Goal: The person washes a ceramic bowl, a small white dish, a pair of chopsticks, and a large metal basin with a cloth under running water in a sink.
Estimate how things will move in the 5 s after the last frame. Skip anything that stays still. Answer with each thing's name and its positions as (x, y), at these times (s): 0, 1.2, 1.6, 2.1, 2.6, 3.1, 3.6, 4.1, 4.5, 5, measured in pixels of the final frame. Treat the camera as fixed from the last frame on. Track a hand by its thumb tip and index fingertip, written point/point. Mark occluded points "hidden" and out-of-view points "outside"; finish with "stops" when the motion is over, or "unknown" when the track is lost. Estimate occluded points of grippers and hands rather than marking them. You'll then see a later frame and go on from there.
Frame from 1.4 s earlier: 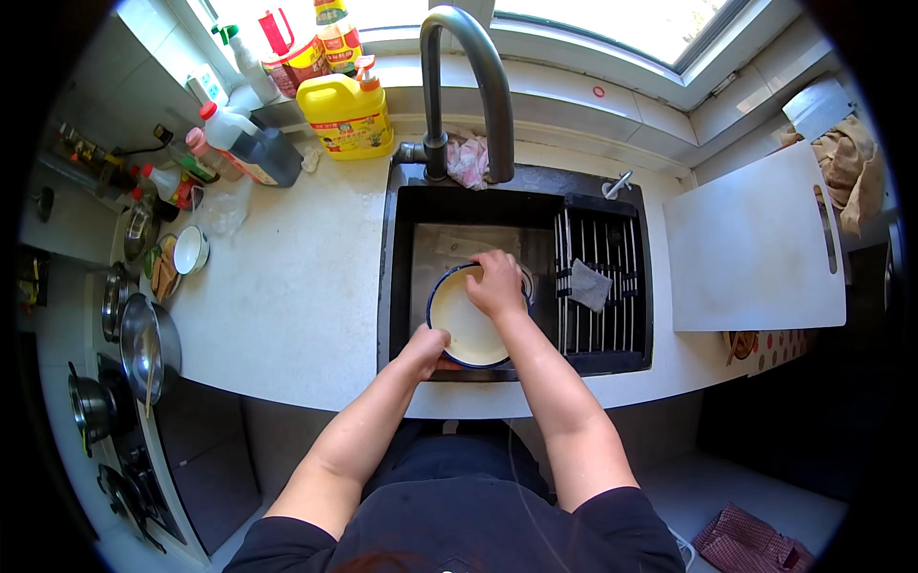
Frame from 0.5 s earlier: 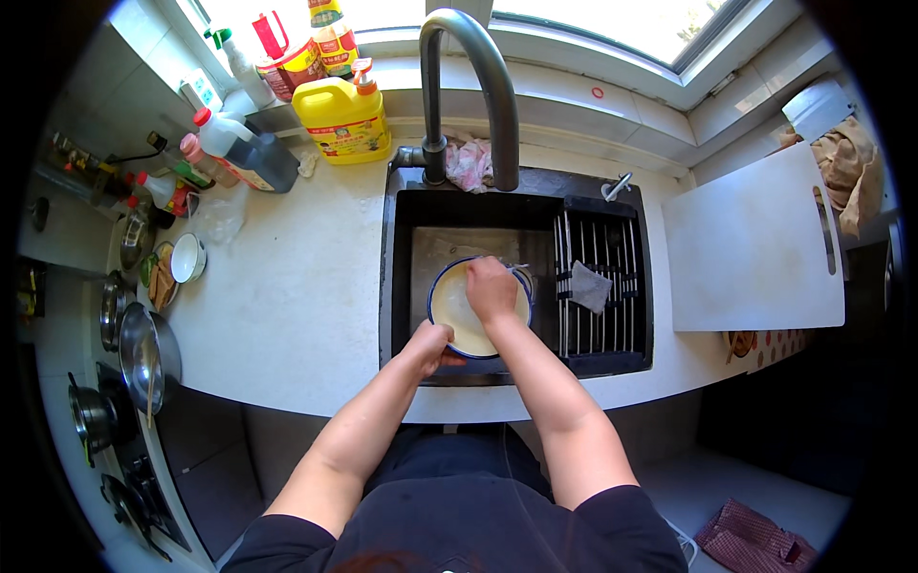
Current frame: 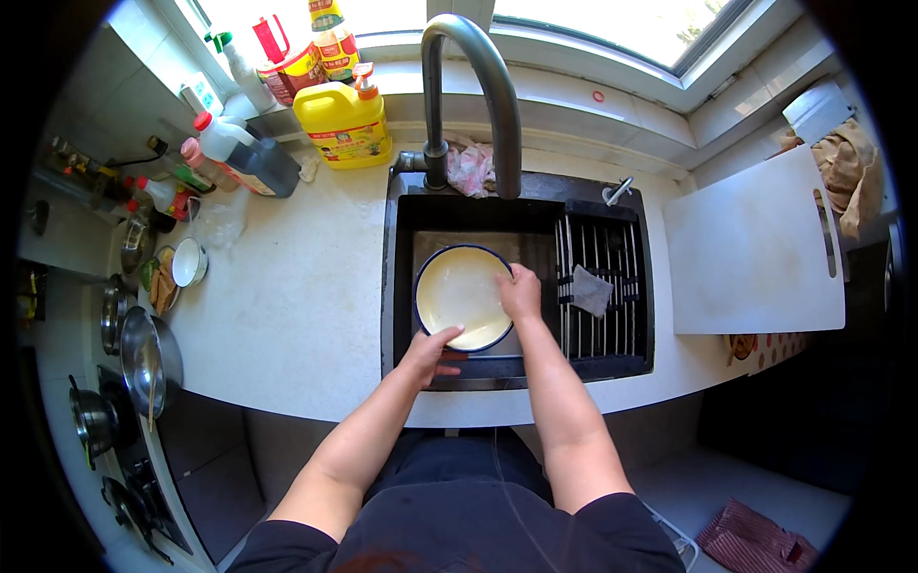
cream bowl with blue rim: (466, 298) (477, 300) (477, 301) (478, 302) (466, 299) (477, 329) (485, 312) stops
right hand: (499, 275)/(501, 271) (478, 253)/(478, 257) (436, 277)/(437, 276) (444, 270)/(446, 269) (498, 250)/(502, 243) (481, 281)/(479, 271) (455, 279)/(456, 279) (468, 270)/(467, 271) (453, 287)/(454, 287) (459, 280)/(460, 280)

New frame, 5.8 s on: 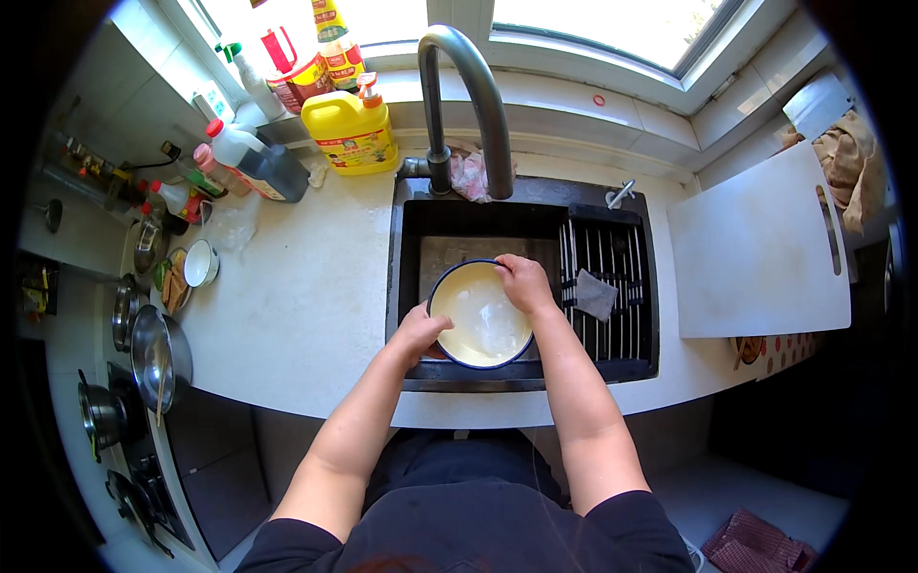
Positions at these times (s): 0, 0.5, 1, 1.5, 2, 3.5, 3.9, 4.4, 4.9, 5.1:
cream bowl with blue rim: (482, 314) (487, 307) (493, 310) (493, 310) (484, 300) (484, 309) (473, 300) (483, 286) (494, 278) (488, 275)
left hand: (452, 321)/(450, 310) (452, 330)/(457, 309) (456, 332)/(462, 311) (459, 332)/(464, 313) (452, 321)/(456, 302) (453, 335)/(458, 317) (444, 313)/(443, 315) (454, 279)/(454, 278) (450, 260)/(461, 247) (442, 253)/(455, 242)
right hand: (497, 268)/(498, 260) (454, 279)/(458, 277) (465, 270)/(468, 270) (461, 277)/(463, 279) (457, 325)/(453, 318) (495, 272)/(524, 283) (515, 297)/(513, 287) (523, 295)/(528, 264) (526, 285)/(526, 261) (517, 284)/(519, 258)

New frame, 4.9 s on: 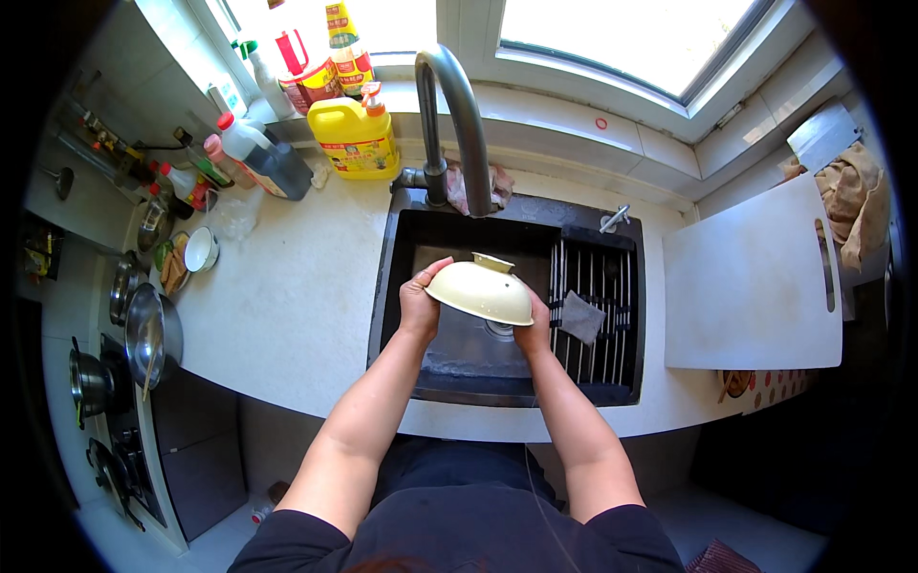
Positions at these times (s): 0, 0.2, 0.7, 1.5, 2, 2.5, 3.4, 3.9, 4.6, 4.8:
cream bowl with blue rim: (480, 292) (474, 288) (463, 265) (458, 277) (477, 283) (458, 292) (474, 283) stops
left hand: (438, 270)/(450, 259) (430, 264)/(444, 253) (429, 289)/(424, 258) (392, 177)/(390, 172) (443, 247)/(455, 263) (454, 287)/(448, 301) (458, 286)/(436, 287) (470, 315)/(452, 296) stops
right hand: (511, 302)/(514, 279) (503, 300)/(506, 274) (478, 262)/(480, 260) (481, 242)/(473, 257) (517, 249)/(507, 272) (473, 255)/(479, 268) (501, 274)/(486, 273) (495, 272)/(485, 275) stops

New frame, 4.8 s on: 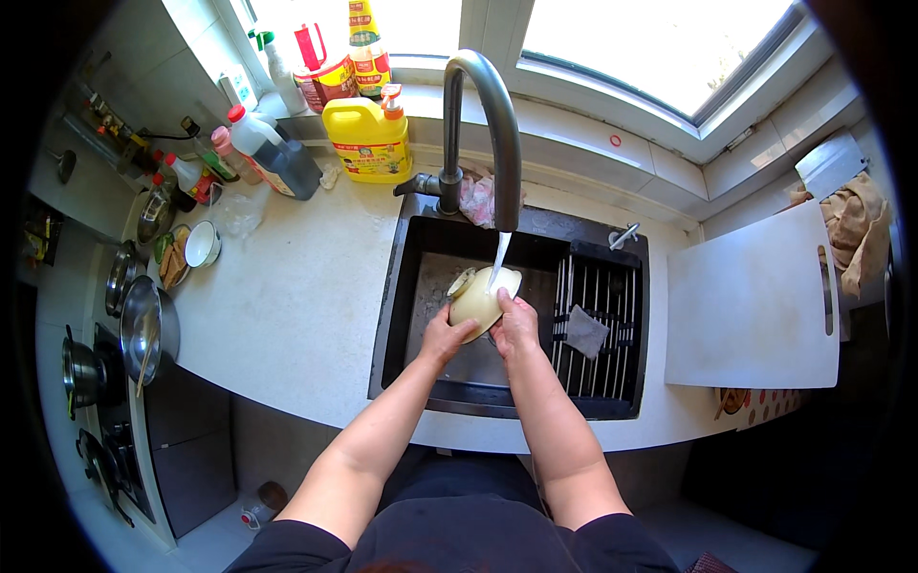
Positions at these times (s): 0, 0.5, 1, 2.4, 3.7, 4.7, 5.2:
cream bowl with blue rim: (482, 299) (480, 298) (471, 294) (469, 290) (458, 297) (473, 316) (467, 309)
gray dishcloth: (585, 332) (585, 332) (585, 332) (466, 294) (466, 280) (466, 321) (467, 339)
left hand: (475, 320)/(462, 305) (473, 305)/(458, 304) (476, 308)/(451, 298) (451, 293)/(454, 306) (461, 288)/(473, 298) (431, 314)/(445, 310) (450, 318)/(449, 309)
right hand: (502, 287)/(493, 288) (498, 291)/(489, 290) (490, 291)/(481, 289) (473, 310)/(470, 291) (472, 292)/(473, 275) (518, 315)/(508, 310) (484, 361)/(470, 346)

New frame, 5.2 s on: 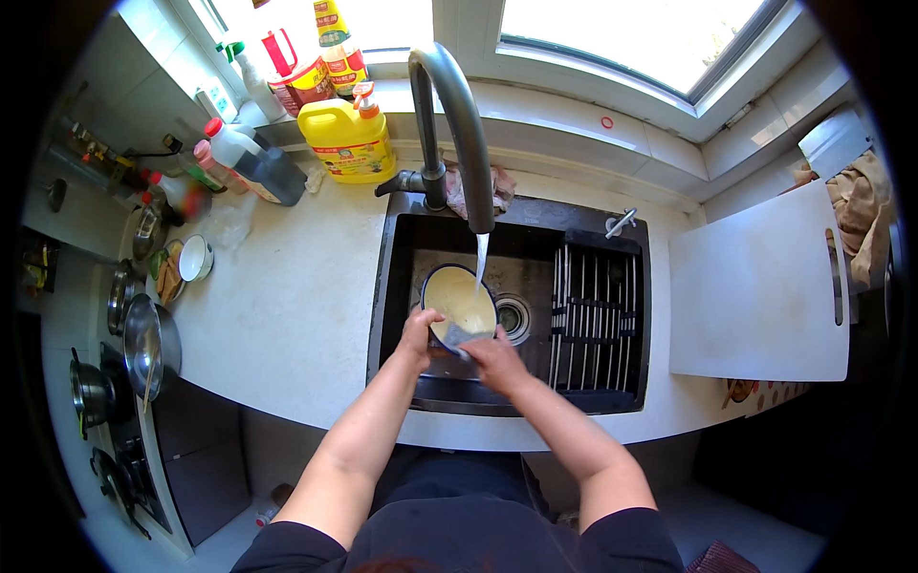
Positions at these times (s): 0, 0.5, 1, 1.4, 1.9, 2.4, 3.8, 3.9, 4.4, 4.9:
cream bowl with blue rim: (459, 307) (461, 315) (461, 309) (458, 311) (459, 326) (475, 313) (458, 288) (454, 287) (470, 303) (480, 310)
gray dishcloth: (462, 337) (457, 332) (450, 335) (444, 332) (497, 314) (526, 294) (463, 289) (473, 298) (513, 308) (531, 321)
left hand: (442, 317)/(441, 307) (431, 317)/(437, 302) (430, 320)/(432, 307) (443, 334)/(435, 314) (427, 326)/(436, 318) (435, 275)/(453, 291) (438, 279)/(461, 277) (425, 275)/(447, 268) (425, 310)/(439, 304) (448, 317)/(451, 308)
right hand: (480, 358)/(464, 344) (470, 358)/(454, 339) (455, 361)/(446, 344) (452, 359)/(452, 353) (503, 342)/(499, 336) (517, 306)/(518, 291) (463, 311)/(459, 295) (471, 323)/(465, 306) (503, 298)/(503, 293) (520, 309)/(513, 305)

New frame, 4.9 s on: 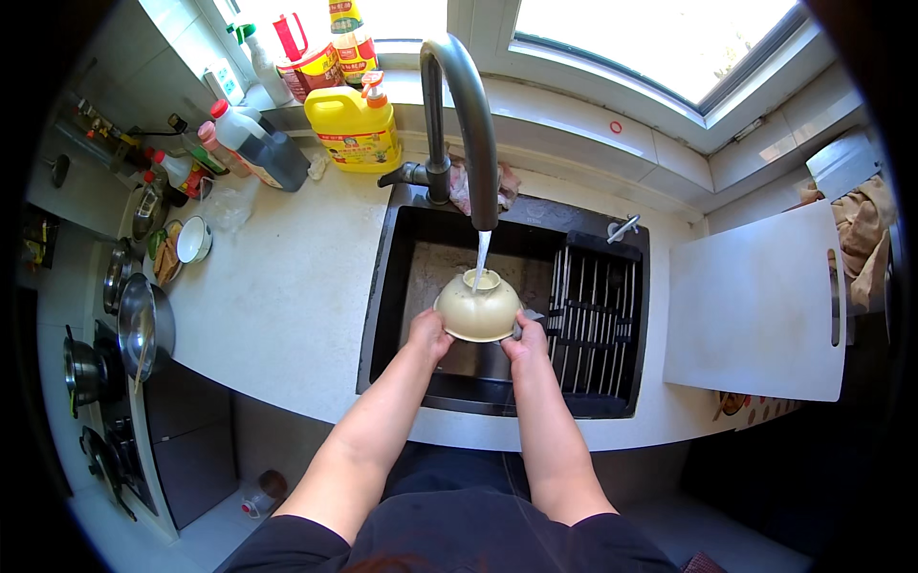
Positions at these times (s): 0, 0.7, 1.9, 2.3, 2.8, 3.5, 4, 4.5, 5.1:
cream bowl with blue rim: (478, 307) (448, 316) (471, 306) (455, 299) (456, 308) (448, 312) (313, 291) (298, 290) (299, 295)
gray dishcloth: (528, 321) (492, 315) (515, 285) (518, 280) (510, 295) (502, 313) (423, 255) (357, 273) (333, 267)
left hand: (446, 311)/(449, 303) (419, 321)/(436, 312) (437, 296)/(425, 278) (419, 312)/(421, 297) (421, 327)/(419, 314) (402, 338)/(390, 317) (312, 326)/(321, 323) (273, 312)/(284, 321) (213, 252)/(215, 249)
right hand: (517, 308)/(511, 304) (507, 337)/(490, 321) (507, 293)/(513, 285) (497, 297)/(509, 272) (503, 280)/(467, 285) (506, 283)/(491, 296) (423, 260)/(426, 242) (360, 286)/(364, 258) (335, 256)/(338, 252)

